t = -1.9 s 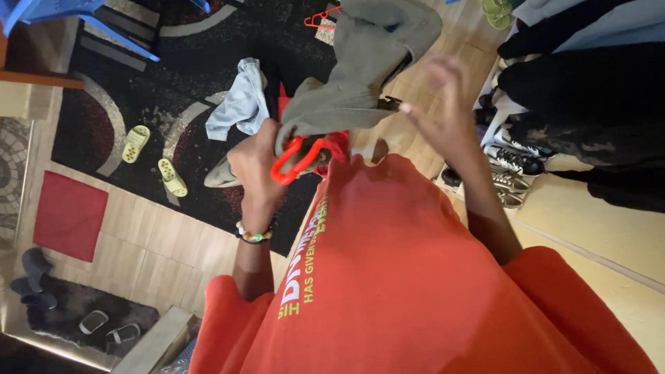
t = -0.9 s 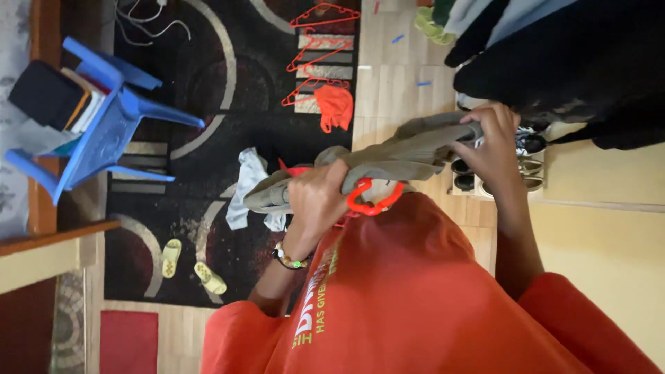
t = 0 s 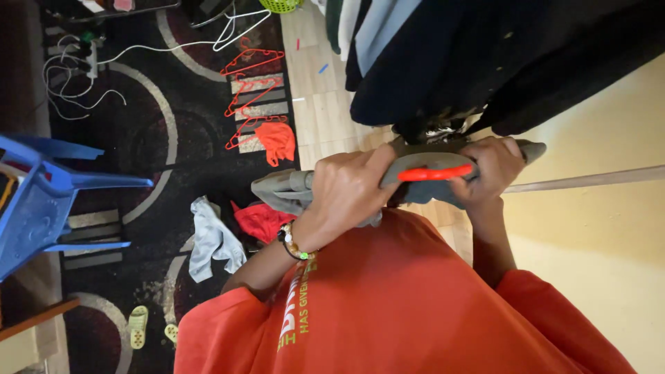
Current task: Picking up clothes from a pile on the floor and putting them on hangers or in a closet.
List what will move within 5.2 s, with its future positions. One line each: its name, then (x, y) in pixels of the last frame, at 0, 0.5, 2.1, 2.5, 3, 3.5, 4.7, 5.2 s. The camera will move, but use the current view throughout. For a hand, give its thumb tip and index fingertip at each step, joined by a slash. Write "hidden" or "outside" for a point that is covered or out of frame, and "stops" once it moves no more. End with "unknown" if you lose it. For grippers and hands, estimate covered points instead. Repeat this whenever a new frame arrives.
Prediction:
grey-green garment: (416, 171) (536, 131) hidden hidden outside outside outside (478, 42)
red plastic hanger: (431, 173) (569, 116) hidden hidden hidden hidden hidden hidden
left hand: (395, 175)/(385, 162) (527, 157)/(512, 106) unknown
right hand: (449, 166)/(463, 154) (619, 124)/(583, 98) unknown

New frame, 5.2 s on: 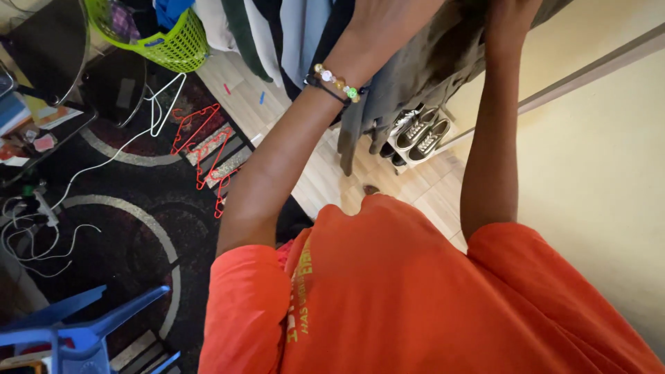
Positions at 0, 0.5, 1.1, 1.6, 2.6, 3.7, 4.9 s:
grey-green garment: (397, 25) (397, 79) (425, 68) (423, 70) (423, 67) (389, 42) (389, 42)

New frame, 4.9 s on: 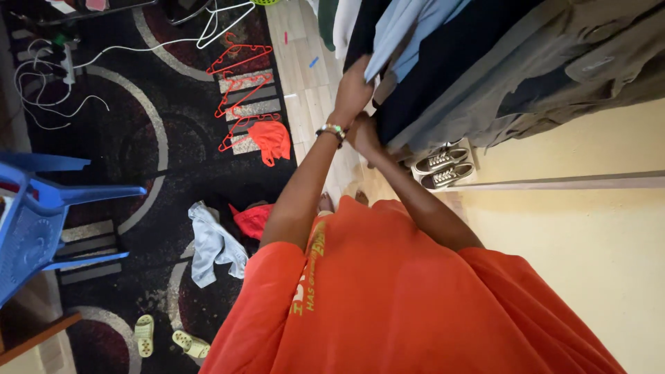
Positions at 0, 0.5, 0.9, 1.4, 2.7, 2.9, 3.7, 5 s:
light blue long-sleeved shirt: (407, 36) (417, 47) (432, 49) (469, 38) (547, 41) stops
left hand: (369, 77)/(373, 60) (353, 138)/(352, 136) (355, 161)/(353, 141) (370, 112)/(361, 92) outside (478, 3)/outside (460, 24)/outside (468, 8)/outside
right hand: (344, 131)/(348, 125) (340, 164)/(345, 164) (371, 78)/(391, 51) (409, 19)/outside (460, 34)/(489, 18) (465, 23)/(505, 7) (460, 56)/(488, 41) (434, 81)/(442, 78)

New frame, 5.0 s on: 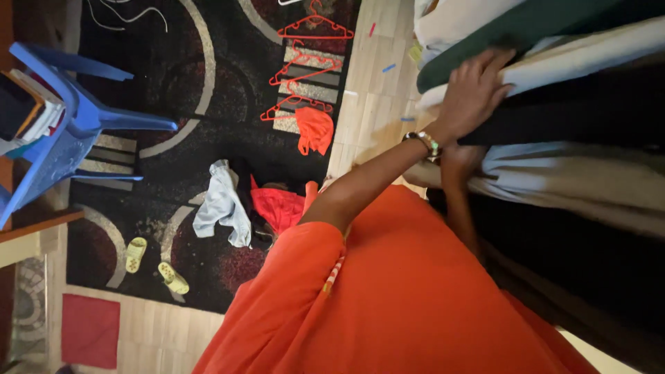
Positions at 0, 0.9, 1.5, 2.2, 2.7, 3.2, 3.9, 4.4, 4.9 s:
red plastic hanger: (294, 108) (294, 108) (294, 108) (294, 108) (294, 108) (286, 117) (297, 140) (286, 134) (272, 133)
left hand: (511, 89)/(509, 55) (497, 125)/(500, 115) (435, 135)/(435, 119) (249, 126)/(245, 115) (249, 126)/(240, 114) (266, 128)/(258, 117) (263, 132)/(261, 129) (259, 143)/(257, 146) (251, 154)/(248, 156)
right hand: (447, 133)/(456, 133) (456, 131)/(453, 121) (412, 131)/(389, 130) (277, 132)/(279, 130) (263, 118)/(263, 110) (269, 118)/(266, 108) (271, 124)/(270, 123) (259, 132)/(260, 130) (245, 140)/(244, 135)

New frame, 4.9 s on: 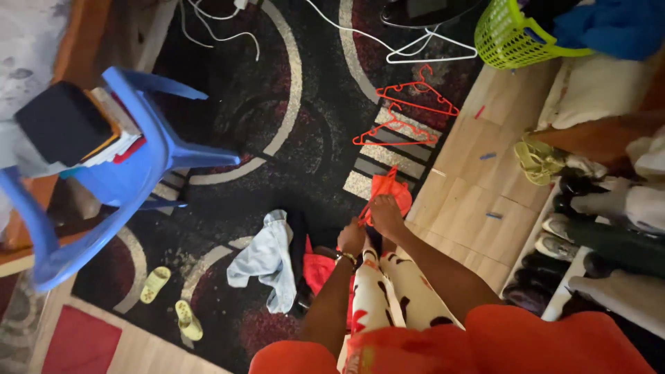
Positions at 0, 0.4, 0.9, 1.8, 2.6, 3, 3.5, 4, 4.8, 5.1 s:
red plastic hanger: (378, 194) (374, 201) (412, 201) (450, 252) (436, 268) (440, 269) (415, 268) (397, 267) (411, 294) (438, 284)
red garment: (318, 270) (318, 270) (318, 270) (318, 270) (318, 270) (318, 270) (318, 270) (370, 282) (372, 287) (391, 300)
left hand: (364, 225)/(357, 224) (366, 241)/(358, 246) (417, 283)/(387, 269) (456, 350)/(446, 348) (439, 366)/(428, 355) outside/(422, 365) (383, 345)/(373, 343) (375, 313)/(358, 317) (397, 307)/(401, 309) (433, 326)/(437, 325)
right hand: (373, 214)/(372, 206) (371, 238)/(383, 216) (408, 235)/(403, 231) (467, 309)/(465, 309) (443, 331)/(452, 345) (444, 310)/(447, 323) (415, 305)/(418, 306) (397, 292)/(402, 292) (413, 337)/(419, 331) (442, 351)/(442, 327)

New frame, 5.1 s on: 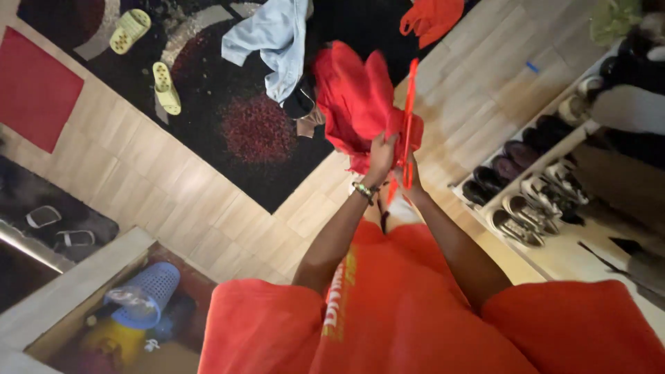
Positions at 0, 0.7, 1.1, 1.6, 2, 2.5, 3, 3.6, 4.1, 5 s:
red plastic hanger: (408, 125) (429, 123) (432, 92) (489, 67) (496, 35) (558, 63) (561, 23) (440, 44) (492, 66) (455, 60)
red garment: (359, 104) (377, 156) (381, 155) (409, 161) (424, 134) (442, 99) (489, 45) (484, 103) (444, 105) (399, 41)
left hand: (394, 136)/(398, 138) (418, 110)/(414, 92) (386, 94)/(395, 92) (407, 196)/(394, 140) (419, 142)/(415, 114) (440, 26)/(438, 15) (496, 2)/(478, 2) (470, 101)/(468, 82) (421, 77)/(439, 69) (389, 44)/(410, 35)
right hand: (390, 168)/(400, 147) (423, 141)/(410, 118) (408, 124)/(397, 98) (449, 105)/(448, 75) (476, 77)/(466, 86) (532, 81)/(529, 85) (520, 37)/outside (458, 109)/(468, 83) (470, 145)/(486, 118) (436, 119)/(448, 91)

